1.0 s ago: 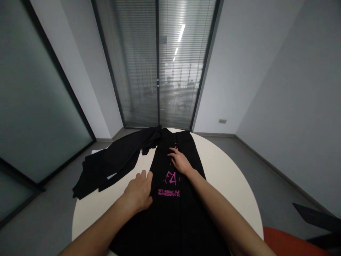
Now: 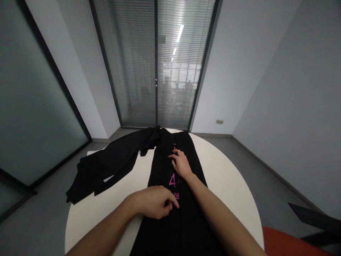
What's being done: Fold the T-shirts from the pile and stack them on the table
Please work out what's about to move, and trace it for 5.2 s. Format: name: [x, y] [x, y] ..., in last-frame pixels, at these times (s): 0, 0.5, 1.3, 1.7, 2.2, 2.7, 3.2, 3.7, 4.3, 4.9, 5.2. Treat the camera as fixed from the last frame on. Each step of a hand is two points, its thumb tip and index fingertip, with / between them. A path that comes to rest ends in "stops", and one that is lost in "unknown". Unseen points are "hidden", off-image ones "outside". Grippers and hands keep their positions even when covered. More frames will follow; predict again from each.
left hand: [166, 208]/[180, 209] [168, 205]/[173, 206] [176, 203]/[181, 203] [164, 179]/[167, 176] [157, 169]/[156, 160] [156, 162]/[155, 162] [167, 184]/[174, 181] [175, 194]/[178, 196] [176, 219]/[184, 216] [180, 225]/[186, 221] [179, 237]/[185, 228]
right hand: [173, 159]/[168, 157] [173, 159]/[168, 156] [174, 159]/[171, 155] [173, 160]/[171, 155] [149, 251]/[138, 236] outside [174, 182]/[173, 182] [183, 190]/[179, 189] [184, 185]/[177, 185] stops

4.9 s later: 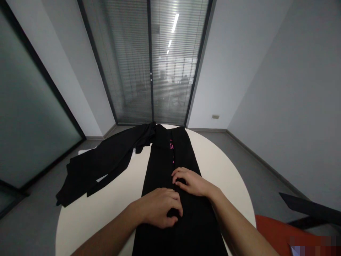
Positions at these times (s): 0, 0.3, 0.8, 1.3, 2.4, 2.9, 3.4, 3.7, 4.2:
black T-shirt with pink print: [175, 192] [174, 193] [174, 194] [174, 191] [172, 183] [172, 183] [171, 179] [170, 175] [170, 173]
left hand: [176, 222]/[182, 218] [175, 234]/[181, 224] [185, 244]/[186, 235] [185, 251]/[184, 244] [169, 191]/[174, 175] [169, 191]/[176, 173] [166, 181]/[172, 171] [165, 177]/[168, 165] [164, 177]/[168, 165]
right hand: [178, 183]/[173, 184] [179, 184]/[172, 183] [178, 184]/[172, 184] [179, 183]/[174, 187] [164, 143]/[168, 140] [171, 141]/[170, 135] [168, 136]/[168, 131] [165, 132]/[167, 126] [168, 131]/[169, 127]

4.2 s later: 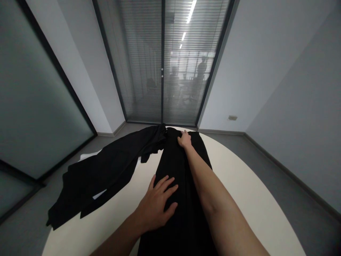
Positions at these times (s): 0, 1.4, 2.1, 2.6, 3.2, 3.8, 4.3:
black T-shirt with pink print: [180, 195] [184, 214] [187, 242] [186, 239] [189, 240] [189, 236] [189, 236]
left hand: [174, 205]/[180, 187] [169, 205]/[171, 185] [170, 224]/[173, 218] [168, 230]/[170, 229] outside outside outside
right hand: [180, 137]/[181, 132] [193, 152]/[191, 150] outside/[180, 249] outside outside [196, 230]/[189, 220] [195, 231]/[188, 221]

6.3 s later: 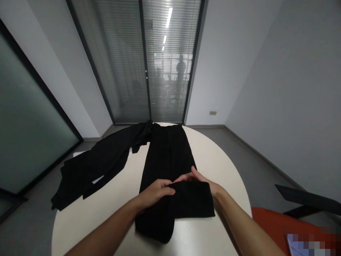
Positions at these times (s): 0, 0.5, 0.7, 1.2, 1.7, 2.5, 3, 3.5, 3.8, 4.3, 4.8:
black T-shirt with pink print: [172, 181] [172, 173] [171, 167] [170, 163] [170, 163] [168, 172] [170, 193] [170, 190] [170, 189] [171, 177] [171, 176]
left hand: [177, 193]/[176, 194] [172, 173]/[169, 173] [162, 164]/[167, 167] [163, 172]/[162, 162] [156, 173]/[150, 157] [151, 184]/[152, 168] [150, 198]/[148, 192] [151, 197]/[155, 184] [151, 187]/[154, 177] [155, 154]/[151, 145] [154, 153]/[153, 151]
right hand: [190, 166]/[177, 185] [175, 184]/[178, 176] [177, 175]/[181, 171] [179, 163]/[181, 162] [183, 163]/[189, 151] [178, 209]/[171, 209] [180, 197]/[181, 193] [188, 198]/[183, 188] [191, 184]/[185, 180] [180, 154]/[176, 149] [185, 157]/[187, 155]

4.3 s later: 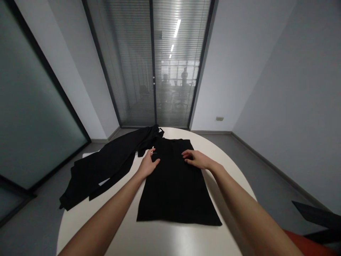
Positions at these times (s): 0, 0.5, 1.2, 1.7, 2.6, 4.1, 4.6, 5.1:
black T-shirt with pink print: [175, 184] [175, 184] [176, 167] [175, 170] [175, 166] [176, 183] stops
left hand: [160, 160]/[156, 149] [159, 159]/[158, 156] [160, 136]/[159, 129] [158, 146]/[158, 140] [157, 160]/[149, 158] [151, 171]/[148, 170] [154, 154]/[152, 153] unknown
right hand: [185, 160]/[181, 155] [191, 164]/[193, 162] [193, 137]/[192, 129] [188, 146]/[186, 143] [189, 156]/[197, 151] [201, 187]/[196, 170] [194, 156]/[193, 151] [190, 153]/[192, 151]

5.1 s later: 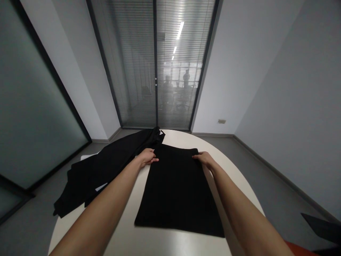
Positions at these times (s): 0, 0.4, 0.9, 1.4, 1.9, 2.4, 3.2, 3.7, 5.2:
black T-shirt with pink print: [178, 190] [178, 189] [178, 188] [178, 187] [181, 204] [179, 204] [178, 202] stops
right hand: [192, 157]/[193, 156] [193, 154]/[194, 153] [194, 153]/[197, 150] [206, 162]/[206, 157] [226, 210]/[225, 198] [224, 214]/[213, 202] [205, 183]/[204, 179] [202, 179]/[200, 175] [200, 191]/[196, 181]

